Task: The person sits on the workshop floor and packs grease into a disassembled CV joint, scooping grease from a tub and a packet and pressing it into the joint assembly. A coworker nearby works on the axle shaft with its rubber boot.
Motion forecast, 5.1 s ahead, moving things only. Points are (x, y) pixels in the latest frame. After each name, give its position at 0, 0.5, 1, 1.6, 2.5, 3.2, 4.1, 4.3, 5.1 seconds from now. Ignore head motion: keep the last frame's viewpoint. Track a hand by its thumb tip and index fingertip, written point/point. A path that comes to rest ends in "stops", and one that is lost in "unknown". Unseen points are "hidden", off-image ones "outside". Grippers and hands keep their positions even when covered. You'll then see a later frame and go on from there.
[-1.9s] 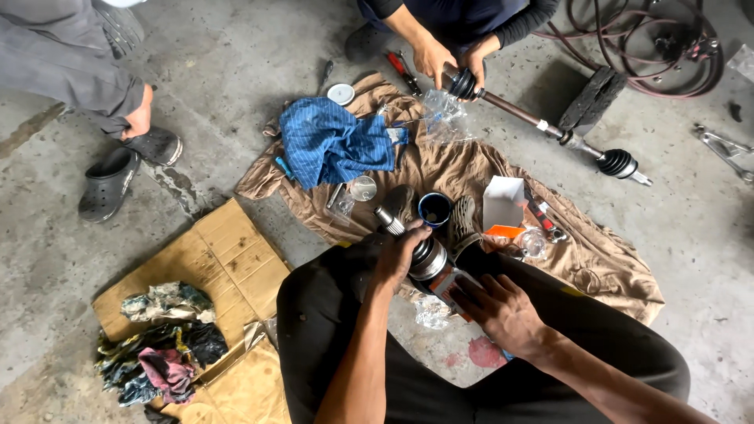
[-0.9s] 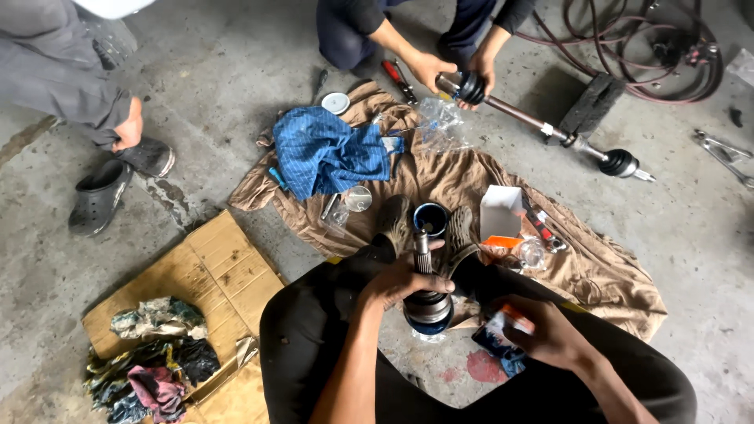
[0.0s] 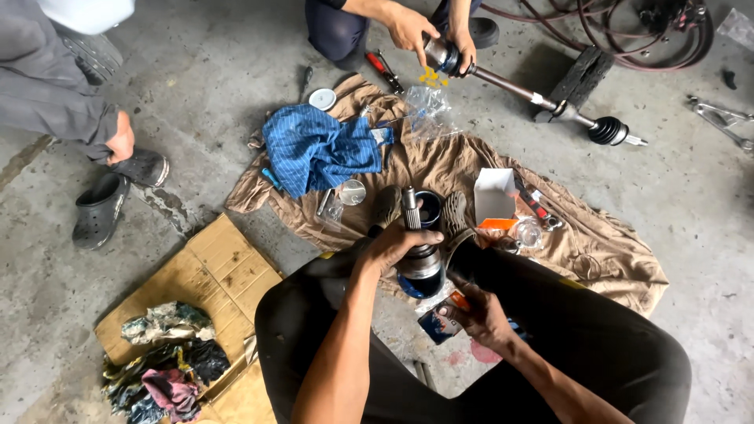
metal CV joint with splined shaft: (421, 261) (427, 247) (422, 258) (408, 271) (402, 265) (403, 264) (405, 266) (402, 267) (403, 233)
orange and blue grease packet: (443, 318) (448, 296) (457, 301) (430, 217) (420, 221) (423, 225) (423, 225) (428, 227) (451, 273)
left hand: (439, 241)/(438, 225) (446, 226)/(439, 212) (432, 236)/(416, 217) (416, 245)/(404, 228) (410, 239)/(402, 226) (412, 237)/(405, 228) (414, 239)/(406, 231) (409, 239)/(405, 232) (409, 208)/(413, 217)
right hand: (446, 310)/(452, 272) (439, 296)/(449, 246) (463, 296)/(468, 263) (438, 214)/(434, 214) (426, 227)/(429, 222) (425, 229)/(434, 223) (423, 225)/(426, 228) (431, 227)/(429, 232) (448, 292)/(453, 259)

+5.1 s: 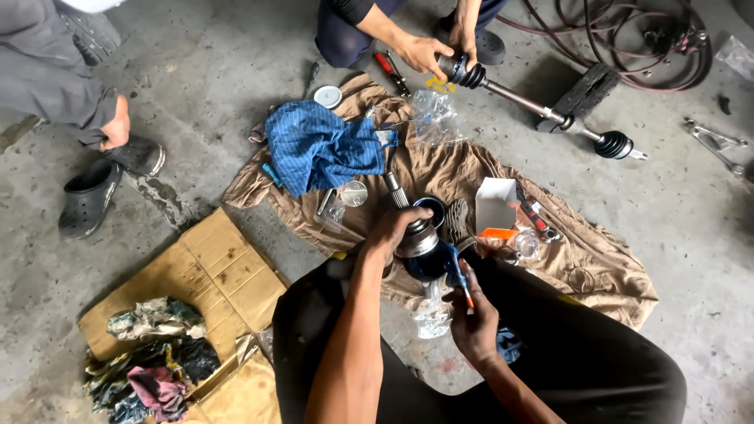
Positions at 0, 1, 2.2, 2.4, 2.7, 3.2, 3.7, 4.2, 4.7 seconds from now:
metal CV joint with splined shaft: (416, 238) (416, 238) (414, 259) (420, 255) (425, 255) (424, 255) (416, 258) (423, 242) (423, 246)
orange and blue grease packet: (461, 280) (456, 298) (426, 216) (423, 216) (424, 215) (419, 220) (442, 207) (481, 244) (466, 268)
left hand: (424, 212)/(425, 221) (425, 213)/(428, 217) (422, 231)/(414, 228) (427, 225)/(418, 223) (431, 226)/(422, 223) (432, 226)/(424, 224) (421, 230)/(416, 228) (428, 215)/(430, 222) (433, 222)/(435, 223)
right hand: (456, 299)/(464, 266) (494, 313)/(452, 297) (431, 213)/(435, 208) (427, 215)/(427, 208) (429, 209)/(421, 205) (427, 219)/(414, 218) (448, 199)/(443, 193) (544, 247)/(500, 225) (485, 287)/(471, 261)

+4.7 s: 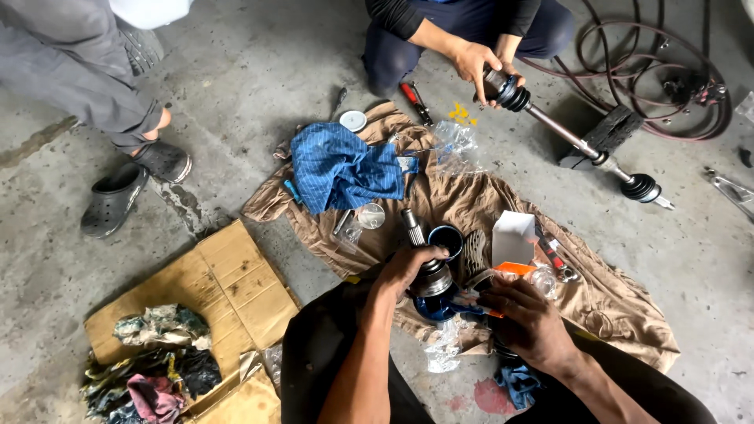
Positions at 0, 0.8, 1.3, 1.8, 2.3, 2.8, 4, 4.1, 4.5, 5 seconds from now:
metal CV joint with splined shaft: (431, 278) (433, 272) (431, 271) (430, 271) (428, 282) (432, 288) stops
orange and blue grease packet: (474, 305) (471, 296) (495, 303) (507, 306) (511, 312) (515, 312) (443, 251) (440, 256) stops
left hand: (443, 254)/(445, 256) (445, 251)/(445, 257) (444, 250)/(442, 253) (441, 248)/(443, 253) (440, 256)/(440, 256) (445, 261)/(445, 260) (437, 270)/(433, 266) stops
right hand: (492, 327)/(480, 299) (502, 308)/(469, 306) (521, 325)/(498, 305) (518, 319)/(511, 309) (521, 322)/(511, 312) (529, 321)/(516, 311) (450, 257)/(448, 251) (447, 261)/(449, 258) (445, 266)/(447, 269) (441, 258)/(442, 252)

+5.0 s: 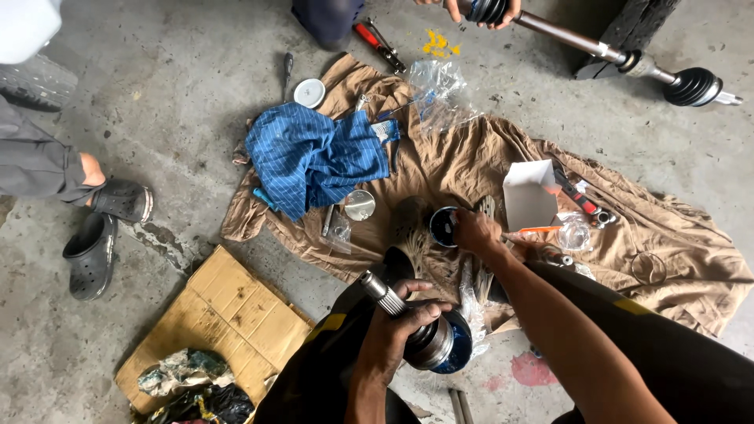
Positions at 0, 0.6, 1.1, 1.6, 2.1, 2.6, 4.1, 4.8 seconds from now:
metal CV joint with splined shaft: (428, 342) (433, 341) (439, 348) (436, 351) (437, 351) (438, 351) (437, 295) (433, 295)
orange and blue grease packet: (450, 221) (441, 223) hidden hidden hidden hidden (458, 362) (478, 374)
left hand: (432, 309)/(433, 289) (441, 307)/(438, 289) (447, 313)/(443, 295) (444, 315)/(441, 299) (443, 313)/(441, 298) (444, 313)/(441, 299) (436, 266)/(443, 265) (438, 269)/(445, 266)
right hand: (457, 227)/(459, 217) (451, 229)/(447, 227) (453, 231)/(440, 224) (450, 239)/(453, 228) (449, 237)/(457, 226) (447, 231)/(448, 233) (499, 356)/(471, 343) (537, 373)/(491, 358)

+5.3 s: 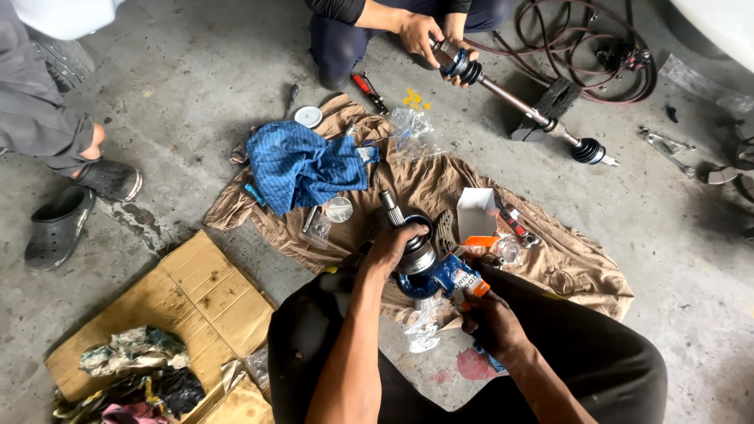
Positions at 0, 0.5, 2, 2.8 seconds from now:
metal CV joint with splined shaft: (416, 256) (416, 256) (428, 269) (433, 276)
orange and blue grease packet: (461, 278) (471, 266) (441, 234) (441, 234)
left hand: (421, 228)/(424, 231) (421, 230)/(423, 236) (440, 241)/(425, 245) (414, 192)/(422, 198)
right hand: (468, 292)/(466, 294) (478, 280)/(475, 279) (421, 306)/(436, 263) (412, 311)/(441, 258)

